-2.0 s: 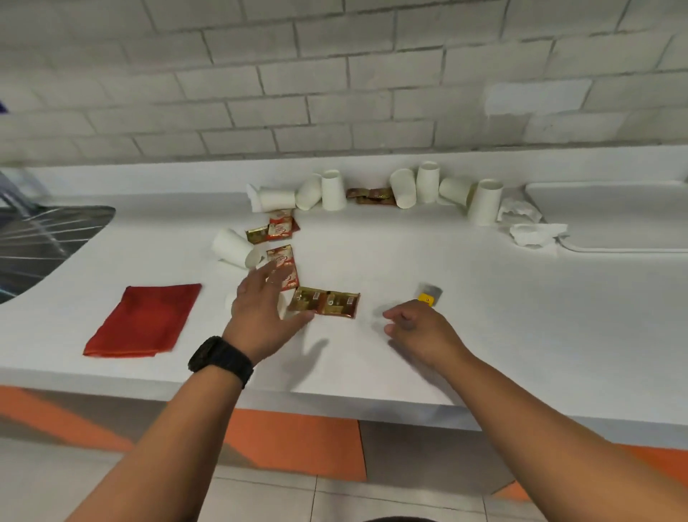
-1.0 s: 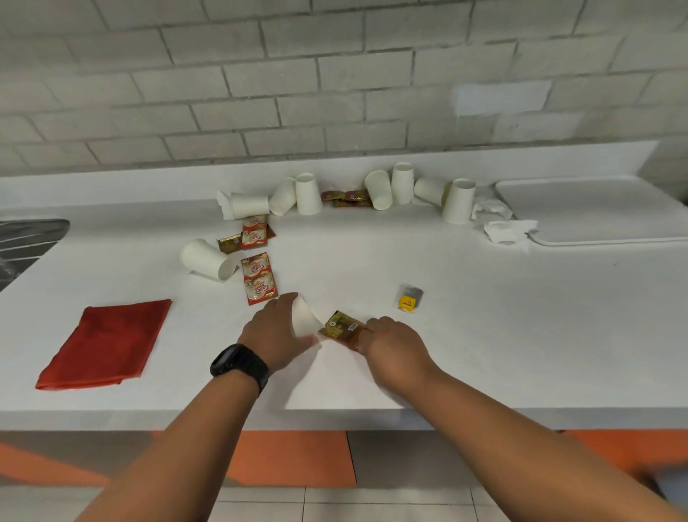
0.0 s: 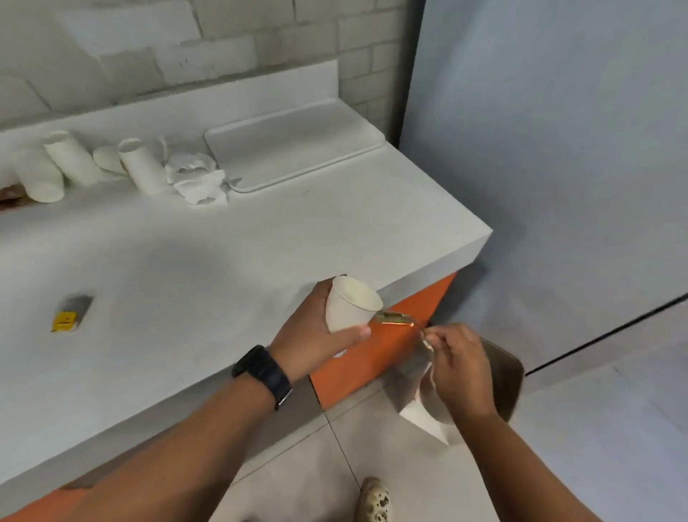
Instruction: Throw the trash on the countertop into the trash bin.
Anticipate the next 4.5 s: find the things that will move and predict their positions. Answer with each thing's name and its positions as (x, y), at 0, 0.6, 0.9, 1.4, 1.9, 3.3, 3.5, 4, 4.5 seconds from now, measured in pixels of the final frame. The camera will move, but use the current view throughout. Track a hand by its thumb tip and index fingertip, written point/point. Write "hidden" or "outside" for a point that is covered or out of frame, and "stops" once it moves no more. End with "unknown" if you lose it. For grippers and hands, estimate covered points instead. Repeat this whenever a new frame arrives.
white paper cup: (350, 305) (442, 363) (483, 356) (485, 387) hidden hidden hidden hidden hidden
gold sachet strip: (396, 320) (486, 367) hidden hidden hidden hidden hidden hidden hidden
tea bag with yellow tag: (70, 316) (70, 316) (70, 316) (70, 316) (70, 316) (77, 322) (61, 330) outside outside
left hand: (371, 330)/(355, 284) (469, 374)/(444, 345) (493, 353)/(457, 332) (446, 339)/(412, 315) (373, 321)/(370, 310) outside outside outside outside
right hand: (432, 338)/(425, 338) (509, 387)/(502, 383) (517, 410)/(509, 406) (486, 367)/(477, 365) (371, 326)/(364, 326) (81, 317)/(89, 301) (69, 322)/(60, 309) outside outside

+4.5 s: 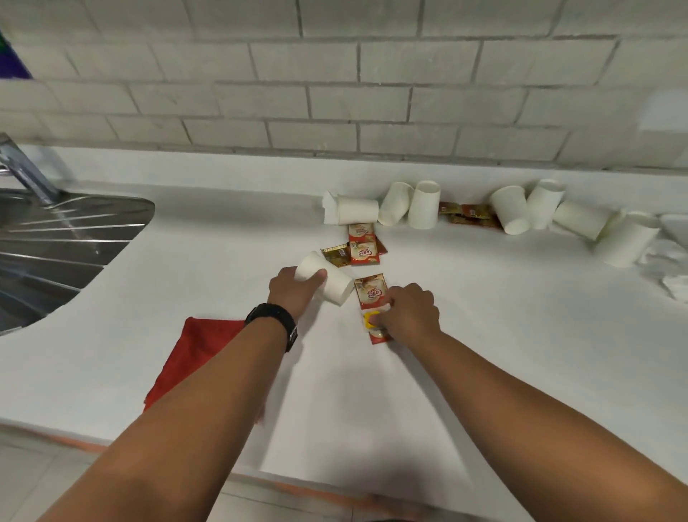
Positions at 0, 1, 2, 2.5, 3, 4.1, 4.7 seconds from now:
tea bag with yellow tag: (373, 320) (553, 385) outside outside hidden hidden hidden
red creamer sachet strip: (374, 302) (537, 360) outside outside hidden hidden hidden
white paper cup: (326, 278) (463, 335) outside outside outside hidden hidden
left hand: (325, 270)/(312, 276) (482, 327)/(434, 283) outside outside outside outside outside
right hand: (370, 318)/(384, 302) (543, 372)/(548, 341) outside outside outside outside outside

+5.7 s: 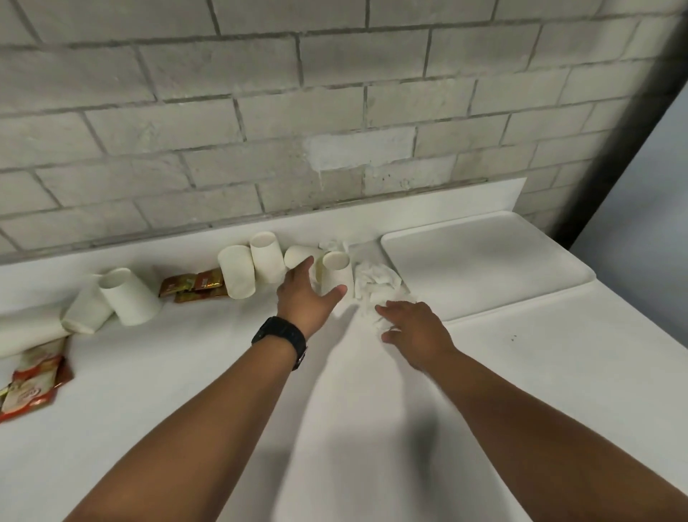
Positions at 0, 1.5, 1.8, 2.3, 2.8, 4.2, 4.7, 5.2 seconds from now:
white paper cup: (337, 276) (381, 319) (504, 349) outside outside hidden hidden hidden
crumpled white tissue wad: (382, 296) (444, 315) (595, 371) outside outside hidden hidden hidden
white paper cup: (301, 258) (301, 258) (301, 258) (301, 258) (301, 258) (301, 258) (301, 258) (319, 262)
left hand: (342, 284)/(308, 257) (404, 322)/(380, 291) (553, 362)/(521, 321) outside outside (585, 401)/(565, 373) (377, 328)/(362, 306) (330, 272)/(309, 245)
right hand: (382, 333)/(377, 305) (451, 334)/(454, 311) (608, 387)/(613, 396) outside outside (645, 399)/(632, 409) (440, 342)/(437, 349) (379, 303)/(378, 310)

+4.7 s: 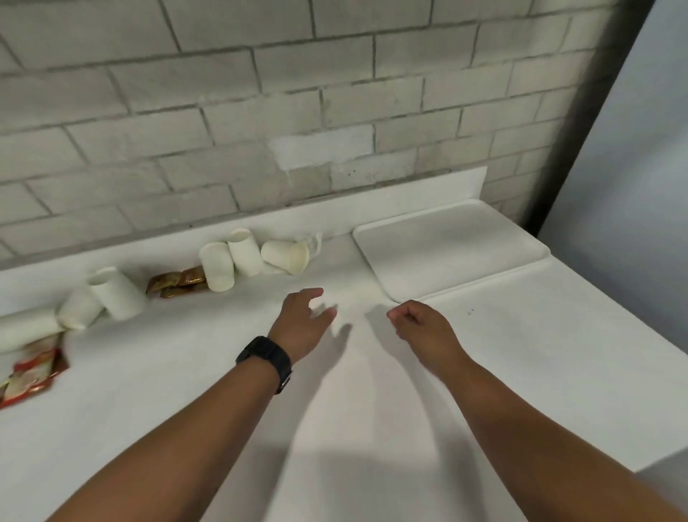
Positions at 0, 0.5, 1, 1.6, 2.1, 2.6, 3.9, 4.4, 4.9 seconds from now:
white paper cup: (286, 256) (290, 254) (266, 279) (251, 301) (313, 313) (467, 344) outside outside outside
small crumpled white tissue: (313, 244) (313, 244) (313, 244) (303, 277) (363, 314) (537, 351) outside hidden hidden
left hand: (335, 306)/(323, 288) (298, 261)/(280, 238) (242, 262)/(245, 245) (223, 284)/(230, 275) (288, 291)/(293, 279) (467, 320)/(473, 302) outside outside/(676, 503) outside
right hand: (392, 315)/(390, 322) (341, 286)/(340, 292) (301, 258)/(312, 241) (310, 277)/(306, 268) (369, 318)/(372, 326) (566, 370)/(570, 359) outside outside outside

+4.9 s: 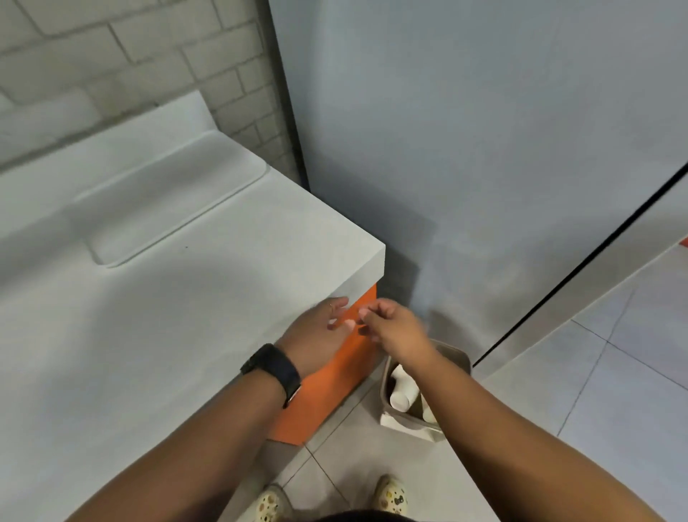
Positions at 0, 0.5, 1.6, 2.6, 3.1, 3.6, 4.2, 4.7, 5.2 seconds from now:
white paper cup: outside outside outside outside outside (237, 271) (376, 340) (411, 349) (405, 374)
white paper cup: outside outside outside outside (15, 276) (312, 273) (440, 373) (438, 366) hidden
left hand: (351, 320)/(350, 298) (169, 317)/(174, 299) outside outside outside (254, 301)/(244, 264) (384, 365)/(368, 332) (415, 363)/(377, 321) (370, 359)/(354, 337)
right hand: (360, 313)/(357, 318) (234, 293)/(227, 299) outside outside outside (311, 260)/(338, 225) (448, 379)/(462, 383) (461, 399)/(462, 403) (411, 366)/(412, 369)

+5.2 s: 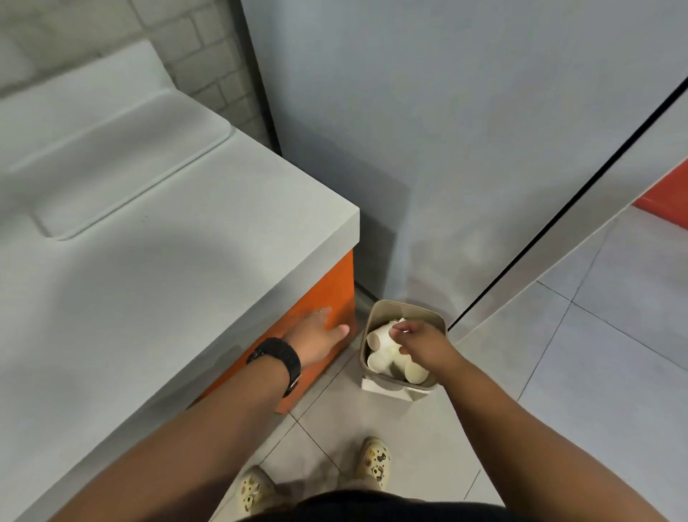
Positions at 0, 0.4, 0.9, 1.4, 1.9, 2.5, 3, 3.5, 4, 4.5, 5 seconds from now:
white paper cup: outside outside outside outside outside outside outside outside outside outside (272, 292)
bunch of red and gold sachets: outside outside outside outside outside outside outside outside outside (72, 301) (360, 298)
left hand: (347, 324)/(330, 304) (254, 324)/(258, 308) outside outside outside outside outside outside outside outside (263, 297)/(243, 257)
right hand: (387, 329)/(388, 333) (279, 295)/(277, 304) outside outside outside outside outside outside outside outside (354, 300)/(356, 290)

